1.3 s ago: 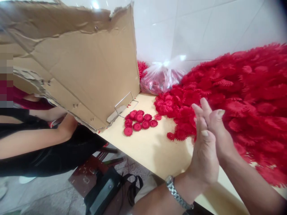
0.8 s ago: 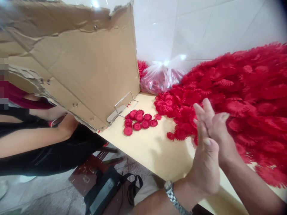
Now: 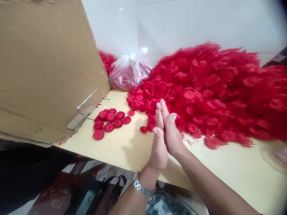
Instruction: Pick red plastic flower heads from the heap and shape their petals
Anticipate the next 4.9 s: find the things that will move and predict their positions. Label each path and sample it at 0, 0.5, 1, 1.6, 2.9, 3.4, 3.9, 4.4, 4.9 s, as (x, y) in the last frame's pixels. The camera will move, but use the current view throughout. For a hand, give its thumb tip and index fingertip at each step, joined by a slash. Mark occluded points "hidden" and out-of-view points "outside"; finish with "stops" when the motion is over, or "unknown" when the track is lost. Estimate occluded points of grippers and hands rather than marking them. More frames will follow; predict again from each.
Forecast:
stack of red flower petals: hidden hidden (163, 151) (162, 149) (159, 146) (159, 146) (154, 147) (153, 153) (154, 143)
left hand: (153, 127)/(163, 111) (159, 130)/(169, 119) (158, 133)/(165, 129) (156, 135)/(165, 131) (159, 141)/(162, 144) (158, 137)/(159, 151) (159, 141)/(160, 144) (151, 135)/(158, 152) (162, 135)/(161, 147)
right hand: (169, 116)/(163, 100) (170, 118)/(163, 102) (170, 118)/(157, 114) (165, 146)/(163, 146) (178, 113)/(174, 110) (157, 149)/(160, 149) (172, 120)/(169, 114) (163, 131)/(164, 134) (157, 145)/(157, 142)

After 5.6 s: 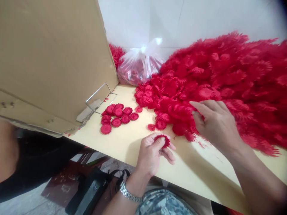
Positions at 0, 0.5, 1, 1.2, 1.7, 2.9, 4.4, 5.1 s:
stack of red flower petals: (162, 142) (167, 152) (162, 144) (166, 149) (163, 144) (165, 149) (162, 145) (167, 151)
left hand: (168, 136)/(169, 140) (166, 133)/(171, 150) (167, 136)/(167, 145) (168, 135)/(169, 150) (168, 139)/(170, 143) (171, 140)/(169, 150) (166, 141)/(166, 145) (168, 142)/(169, 152)
right hand: (196, 111)/(189, 103) (175, 135)/(175, 139) (169, 137)/(166, 133) (165, 146)/(169, 149) (189, 116)/(184, 108) (171, 143)/(171, 146) (185, 112)/(178, 108) (183, 122)/(179, 125)

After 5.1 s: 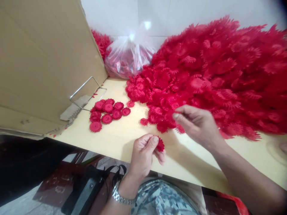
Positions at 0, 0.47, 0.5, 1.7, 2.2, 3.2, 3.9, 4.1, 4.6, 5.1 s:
stack of red flower petals: (159, 145) (157, 143) (157, 143) (163, 143) (150, 135) (153, 135) (154, 138) (157, 139) (150, 131) (150, 134)
left hand: (160, 135)/(162, 145) (161, 135)/(160, 144) (161, 135)/(160, 144) (159, 132)/(163, 144) (153, 132)/(152, 135) (151, 131)/(153, 139) (152, 128)/(152, 141) (154, 130)/(157, 142) (147, 128)/(148, 135) (146, 127)/(149, 136)
right hand: (174, 115)/(170, 118) (166, 128)/(162, 126) (163, 133)/(161, 132) (162, 135)/(163, 143) (187, 101)/(176, 98) (168, 134)/(162, 141) (156, 136)/(159, 137) (157, 137)/(161, 143) (167, 132)/(161, 136) (189, 95)/(186, 83)

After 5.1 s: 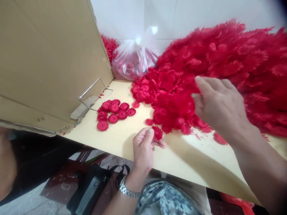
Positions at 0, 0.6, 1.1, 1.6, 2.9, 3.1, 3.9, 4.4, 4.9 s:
stack of red flower petals: (157, 133) (166, 134) (164, 136) (157, 134) (155, 133) (146, 130) (148, 132) (149, 134) (159, 141)
left hand: (152, 127)/(155, 135) (164, 134)/(166, 134) (161, 133)/(164, 134) (156, 131)/(158, 136) (152, 129)/(151, 137) (150, 129)/(148, 135) (154, 132)/(154, 146) (146, 132)/(148, 142) (155, 137)/(158, 140)
right hand: (196, 97)/(192, 84) (169, 133)/(167, 138) (172, 134)/(162, 130) (171, 132)/(167, 133) (170, 124)/(172, 129) (191, 99)/(186, 101) (156, 142)/(162, 144) (188, 104)/(187, 108) (159, 138)/(161, 142)

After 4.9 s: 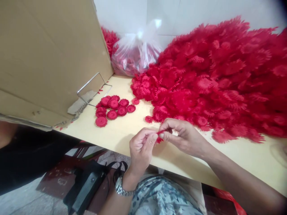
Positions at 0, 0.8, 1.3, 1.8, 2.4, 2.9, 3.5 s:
stack of red flower petals: (159, 137) (163, 136) (160, 134) (147, 113) hidden hidden hidden
stack of red flower petals: (101, 122) (101, 122) (101, 122) (101, 122) hidden hidden (157, 141)
left hand: (155, 134)/(158, 137) (162, 137)/(165, 136) (160, 134)/(162, 137) (145, 110)/(146, 112) (106, 113)/(109, 112) (113, 117)/(109, 110) (154, 142)/(154, 126)
right hand: (159, 134)/(161, 138) (161, 132)/(167, 140) (162, 134)/(165, 140) (187, 105)/(187, 109) (186, 119)/(181, 116) (174, 132)/(169, 131) (167, 138)/(159, 139)

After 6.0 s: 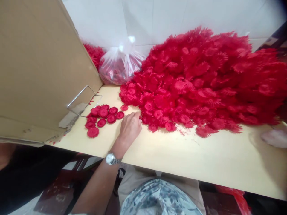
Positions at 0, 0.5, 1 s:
left hand: (137, 121)/(140, 118) (134, 121)/(136, 117) (158, 125)/(169, 123)

